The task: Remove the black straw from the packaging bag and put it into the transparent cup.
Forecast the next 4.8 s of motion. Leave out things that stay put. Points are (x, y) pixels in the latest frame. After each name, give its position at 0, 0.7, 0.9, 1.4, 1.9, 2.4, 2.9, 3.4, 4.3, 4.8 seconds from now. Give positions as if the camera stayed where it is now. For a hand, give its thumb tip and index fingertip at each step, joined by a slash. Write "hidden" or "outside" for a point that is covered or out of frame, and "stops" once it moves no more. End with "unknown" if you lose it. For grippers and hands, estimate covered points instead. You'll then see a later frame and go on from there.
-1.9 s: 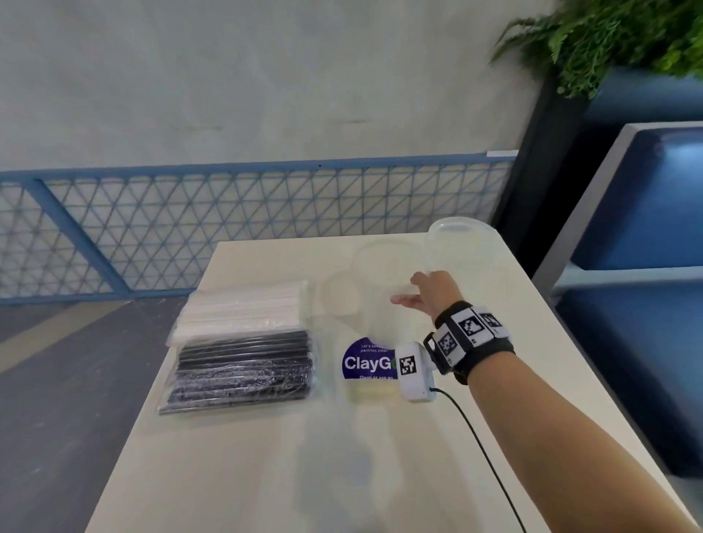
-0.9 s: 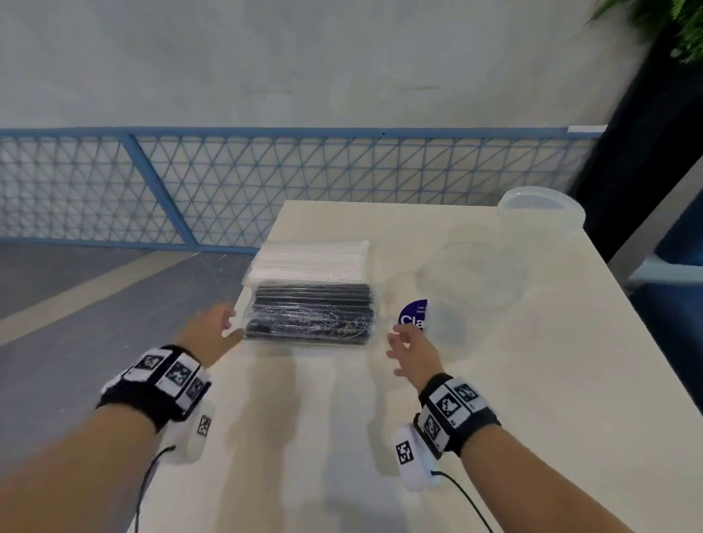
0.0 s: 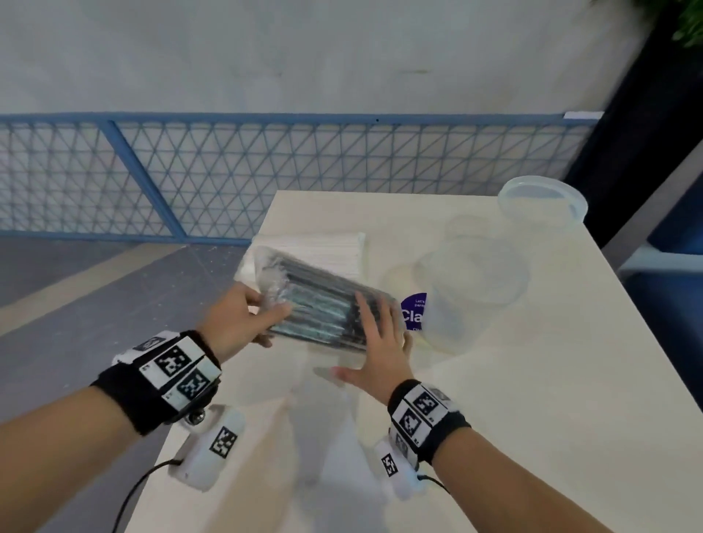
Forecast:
clear packaging bag for black straws: (324, 304) (434, 352) (442, 378) (434, 374) (443, 370) (436, 359) (411, 335) (412, 331) (411, 320) (416, 319)
bunch of wrapped black straws: hidden hidden hidden hidden hidden hidden hidden hidden (478, 269) (499, 260)
left hand: (292, 303)/(267, 304) (423, 360)/(389, 277) (450, 383)/(431, 322) (430, 368)/(414, 316) (435, 388)/(429, 325) (428, 377)/(414, 311) (426, 364)/(402, 296) (420, 350)/(400, 302) (435, 347)/(415, 281) (436, 331)/(412, 283)
right hand: (325, 368)/(361, 293) (434, 352)/(444, 304) (453, 367)/(454, 306) (503, 294)/(502, 297) (520, 257)/(531, 249) (530, 241)/(529, 232) (413, 321)/(402, 277) (430, 283)/(431, 284) (420, 253)/(439, 251) (434, 251)/(453, 242)

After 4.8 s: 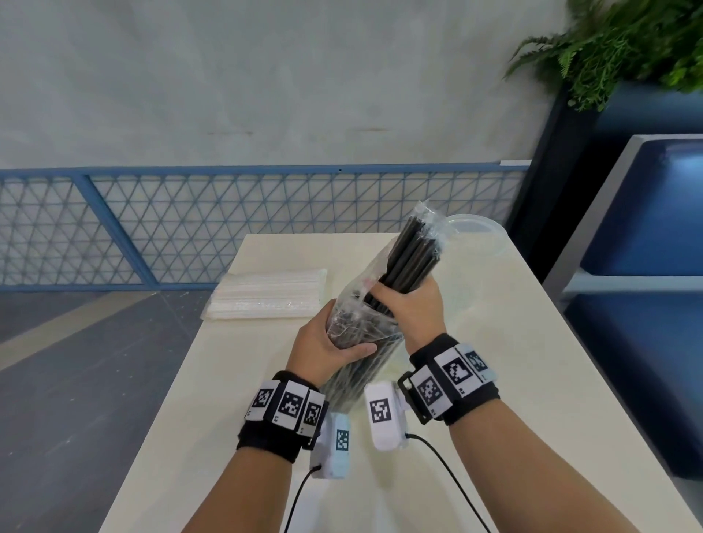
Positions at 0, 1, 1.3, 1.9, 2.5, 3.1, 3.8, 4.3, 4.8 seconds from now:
clear packaging bag for black straws: (360, 339) (324, 319) (339, 321) (348, 321) (344, 326) (346, 331) (345, 341) (344, 351) (352, 345)
bunch of wrapped black straws: (400, 277) (489, 224) (464, 241) (455, 285) stops
bunch of wrapped black straws: hidden hidden hidden hidden hidden hidden hidden (363, 320) (385, 298)
left hand: (377, 347)/(356, 307) (328, 313)/(312, 303) (342, 316)/(326, 300) (353, 325)/(338, 298) (354, 333)/(335, 298) (358, 329)/(335, 298) (351, 350)/(338, 314) (353, 349)/(336, 308) (358, 348)/(347, 310)
right hand: (369, 277)/(386, 270) (472, 201)/(484, 201) (439, 222)/(462, 214) (380, 259)/(401, 244) (375, 291)/(375, 261) (358, 320)/(371, 289) (344, 331)/(341, 287) (337, 322)/(347, 297) (370, 261)/(375, 247)

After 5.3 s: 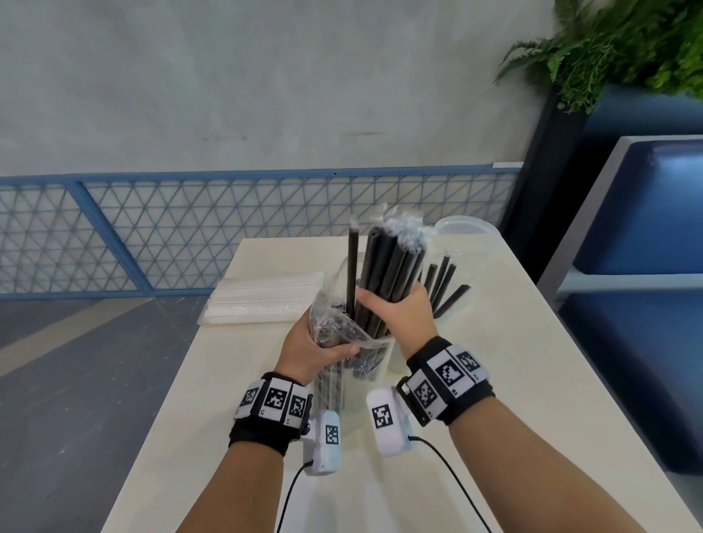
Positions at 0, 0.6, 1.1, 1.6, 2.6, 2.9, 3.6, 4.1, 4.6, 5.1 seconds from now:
clear packaging bag for black straws: (349, 349) (347, 346) (349, 344) (348, 342) (355, 338) (352, 337) (349, 332) (352, 329) (352, 329) (350, 348)
bunch of wrapped black straws: (384, 288) (379, 282) (394, 258) (390, 271) (408, 251) (433, 235) (499, 205) (422, 273) (423, 281) (423, 290)
left hand: (356, 350)/(343, 316) (353, 320)/(343, 303) (353, 317)/(341, 293) (357, 313)/(345, 301) (363, 308)/(355, 299) (350, 310)/(346, 300) (337, 304)/(330, 298) (342, 306)/(337, 294) (343, 309)/(335, 295) (356, 363)/(338, 303)
right hand: (356, 291)/(367, 275) (354, 284)/(363, 268) (367, 257)/(375, 246) (363, 271)/(371, 261) (379, 245)/(387, 234) (406, 224)/(415, 224) (468, 189)/(489, 187) (393, 279)/(426, 257) (400, 260)/(393, 252) (353, 345)/(350, 321)

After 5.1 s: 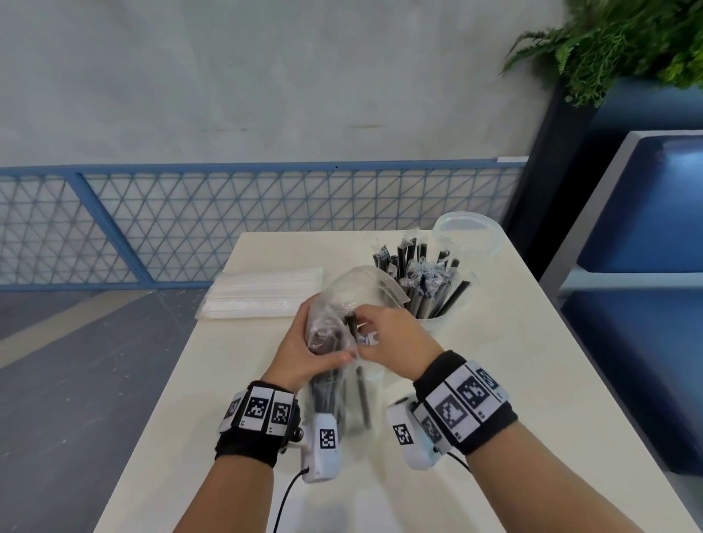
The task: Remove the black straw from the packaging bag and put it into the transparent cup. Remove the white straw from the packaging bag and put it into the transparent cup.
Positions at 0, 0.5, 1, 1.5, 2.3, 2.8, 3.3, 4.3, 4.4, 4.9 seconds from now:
clear packaging bag for black straws: (347, 346) (349, 359) (360, 350) (368, 335) (363, 341) (329, 342) (323, 316) (313, 317) (306, 316) (312, 371)
bunch of wrapped black straws: hidden (346, 370) (360, 356) (391, 320) (400, 308) (478, 246) (438, 257) (411, 276) stops
left hand: (353, 362)/(335, 301) (367, 398)/(332, 287) (379, 372)/(366, 323) (378, 373)/(370, 347) (372, 394)/(368, 357) (329, 375)/(325, 370) (338, 345)/(334, 339) (328, 330)/(328, 331) (316, 324)/(323, 328) (292, 362)/(245, 356)
right hand: (351, 344)/(348, 318) (325, 368)/(347, 333) (343, 329)/(357, 311) (397, 268)/(404, 255) (392, 280)/(394, 268) (471, 212)/(482, 210) (412, 240)/(433, 223) (392, 234)/(416, 192) (394, 249)/(412, 221) (389, 375)/(386, 368)

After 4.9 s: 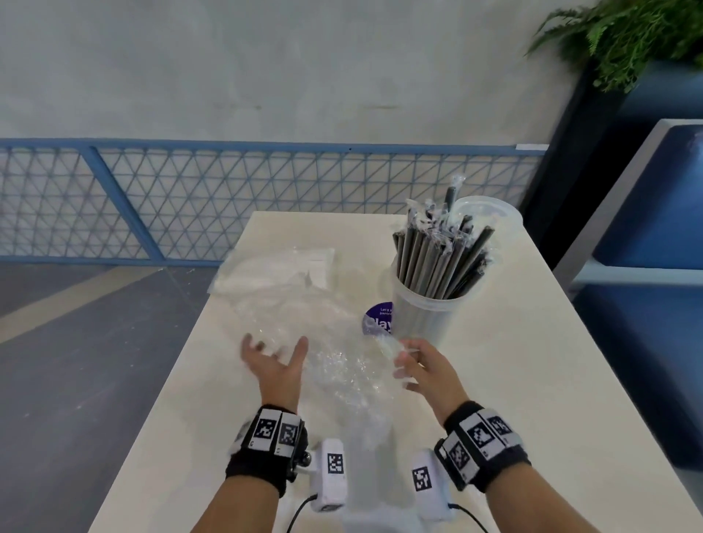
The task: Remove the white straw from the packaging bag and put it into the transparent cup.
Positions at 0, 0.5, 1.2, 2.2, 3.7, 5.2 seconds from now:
clear packaging bag for black straws: (324, 346) (318, 371) (293, 379) (310, 387) (358, 364) (358, 364)
bunch of wrapped black straws: (436, 258) (436, 258) (436, 258) (436, 258) (440, 235) (427, 255)
left hand: (304, 337)/(258, 329) (276, 336)/(262, 349) (237, 339)/(235, 357) (285, 441)/(287, 360) (450, 257)/(422, 204) (439, 269)/(413, 202)
right hand: (399, 355)/(397, 348) (386, 362)/(382, 354) (330, 415)/(335, 351) (343, 443)/(348, 376) (425, 239)/(456, 194) (426, 245)/(444, 206)

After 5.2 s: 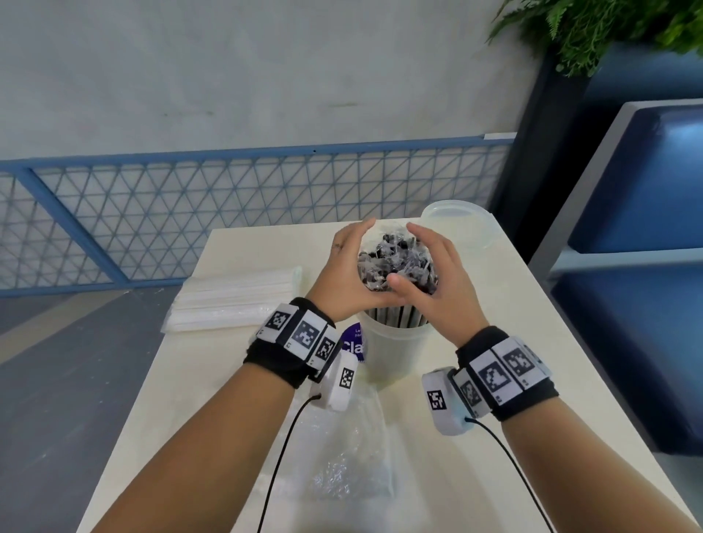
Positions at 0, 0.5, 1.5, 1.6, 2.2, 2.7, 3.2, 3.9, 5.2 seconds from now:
transparent plastic cup: (457, 225) (457, 225) hidden hidden (487, 321) stops
bag of white straws: (232, 300) (232, 300) (232, 300) (232, 300) (232, 300) (232, 300) (237, 303) (277, 285) (490, 418)

